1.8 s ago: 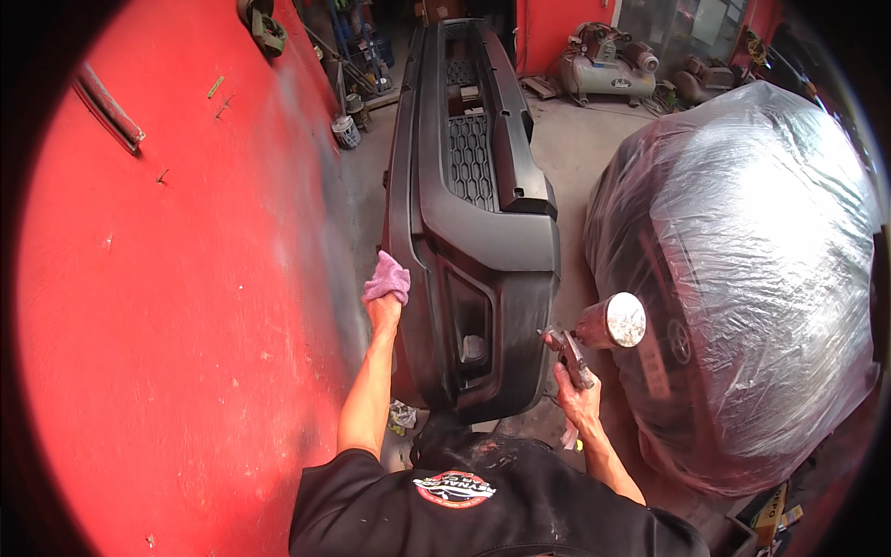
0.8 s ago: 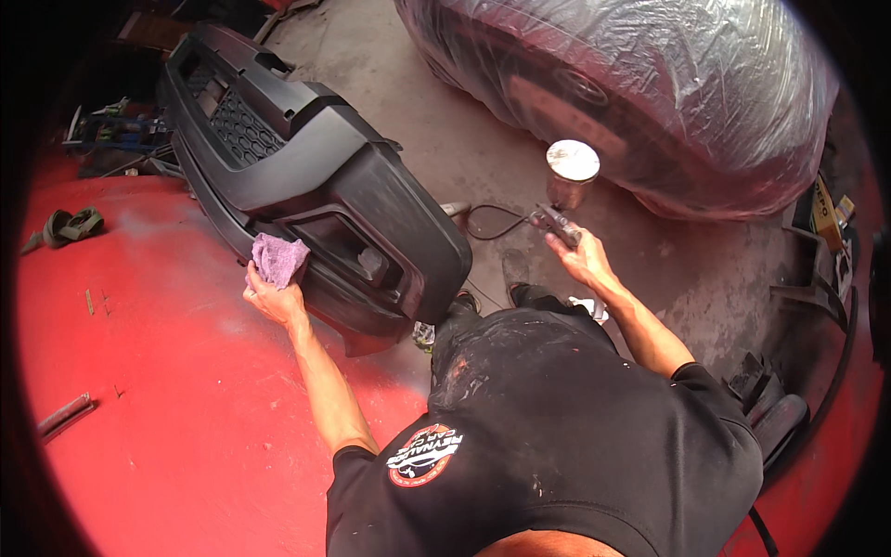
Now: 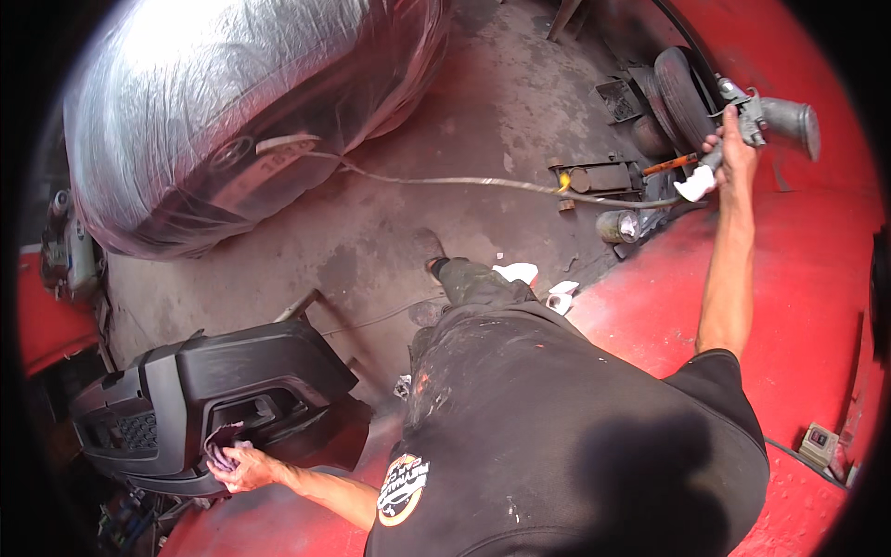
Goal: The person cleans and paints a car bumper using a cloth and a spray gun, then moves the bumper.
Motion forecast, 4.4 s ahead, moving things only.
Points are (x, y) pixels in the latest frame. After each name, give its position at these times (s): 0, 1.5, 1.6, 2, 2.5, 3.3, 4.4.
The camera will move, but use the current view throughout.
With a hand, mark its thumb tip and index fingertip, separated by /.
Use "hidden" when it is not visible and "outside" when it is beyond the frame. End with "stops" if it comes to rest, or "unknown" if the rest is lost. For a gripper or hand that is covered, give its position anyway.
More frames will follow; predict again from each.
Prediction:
purple cloth: (223, 451) hidden hidden hidden (546, 95) (602, 130) (629, 120)
metal spray gun with paint cup: (759, 120) (690, 79) (679, 70) (655, 88) (637, 98) (652, 184) (720, 110)
left hand: (220, 452)/(212, 460) outside/(741, 19) outside/(738, 7) outside/(706, 37) (632, 103)/(578, 43) (634, 175)/(682, 162) (720, 68)/(728, 82)
right hand: (724, 107)/(718, 122) (580, 131)/(599, 103) (575, 130)/(589, 102) (587, 106)/(582, 94) (638, 154)/(655, 159) (587, 224)/(581, 206) (657, 143)/(679, 161)

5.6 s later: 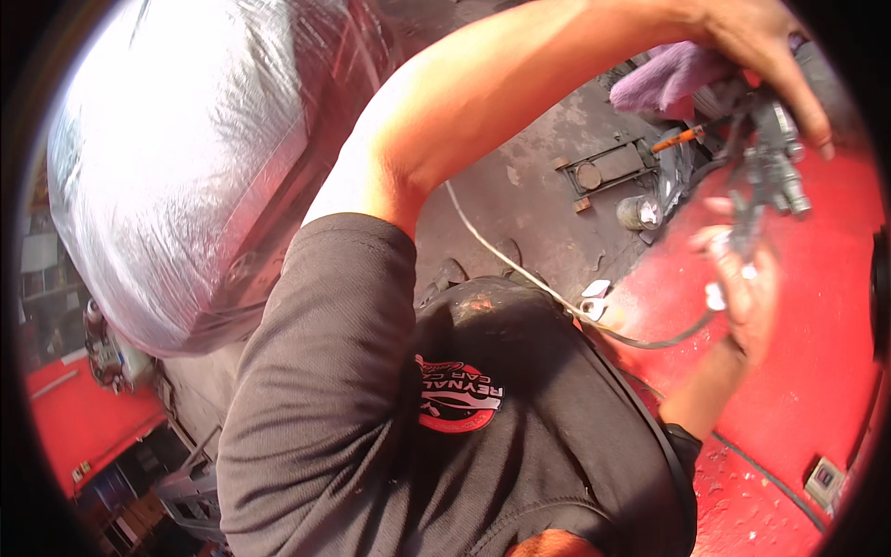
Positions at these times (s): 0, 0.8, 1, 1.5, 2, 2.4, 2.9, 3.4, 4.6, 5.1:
purple cloth: (668, 79) (570, 135) (512, 183) (552, 114) (715, 197) (718, 131) (602, 78) (467, 229) (495, 171) (289, 280)
metal spray gun with paint cup: (775, 146) (705, 138) (636, 130) (632, 171) (677, 139) (643, 126) (598, 147) (551, 171) (542, 203) (542, 203)
right hand: (724, 236)/(715, 204) (703, 183)/(746, 159) (652, 199)/(693, 164) (594, 199)/(586, 172) (641, 128)/(619, 128) (612, 119)/(593, 123) (580, 145)/(568, 152) (535, 175)/(537, 181) (570, 216)/(576, 219) (408, 252)/(409, 250)

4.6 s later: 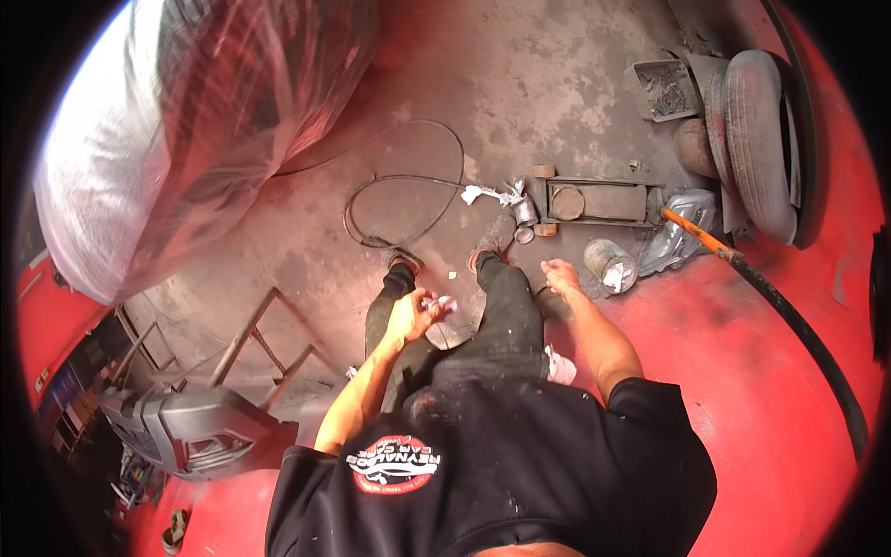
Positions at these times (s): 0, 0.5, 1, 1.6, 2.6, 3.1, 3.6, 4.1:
purple cloth: (439, 306) (197, 438) (36, 309) (56, 392) (75, 441) stops
black car bumper: (181, 432) (181, 432) (181, 432) (162, 430) (145, 425) (140, 420) (139, 416) (141, 411)
left hand: (441, 311)/(432, 301) (234, 319)/(233, 300) (193, 389)/(193, 387) (167, 444)/(178, 461) (162, 455)/(173, 475) (161, 449)/(172, 471) (142, 429)/(155, 440) (126, 406)/(138, 374)
right hand: (541, 264)/(547, 265) (327, 316)/(333, 298) unknown

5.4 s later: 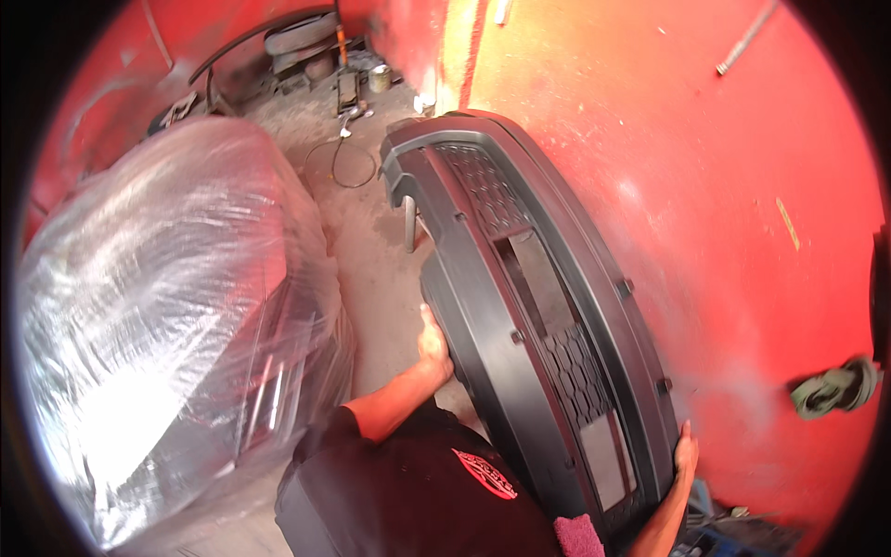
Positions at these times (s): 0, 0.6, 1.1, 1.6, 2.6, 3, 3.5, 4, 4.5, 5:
purple cloth: (578, 536) (578, 536) (562, 495) outside outside outside outside (640, 508) (631, 436) (646, 455)
black car bumper: (564, 355) (541, 363) (537, 367) (537, 364) (541, 365) (585, 396) stops
left hand: (424, 306)/(454, 306) (434, 303)/(447, 303) (431, 290)/(453, 297) (431, 290)/(447, 296) (427, 293)/(434, 291) (551, 300)/(565, 253) (568, 304)/(594, 256) (562, 304)/(584, 255) (555, 298)/(576, 248) (558, 292)/(581, 247)
right hand: (690, 420)/(684, 436) (674, 417)/(663, 434) (547, 499)/(566, 473) outside (644, 435)/(672, 430) (636, 442)/(658, 422) outside (652, 508)/(671, 509) (638, 437)/(644, 434) (638, 442)/(646, 440)

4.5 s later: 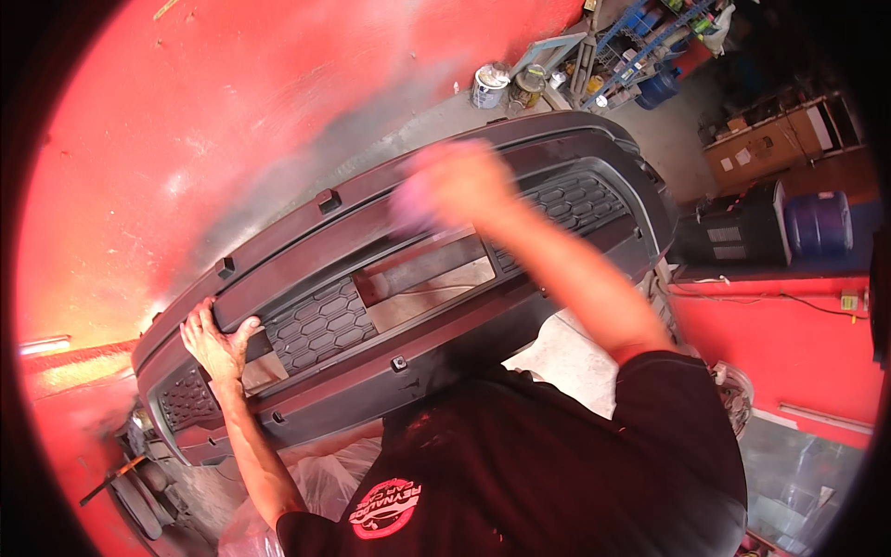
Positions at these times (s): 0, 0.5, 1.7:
purple cloth: (429, 192) (448, 187) (287, 386)
left hand: (257, 323)/(208, 302) (253, 316)/(207, 294) (256, 293)/(210, 265)
right hand: (424, 195)/(425, 179) (413, 221)/(415, 201) (299, 442)/(269, 431)

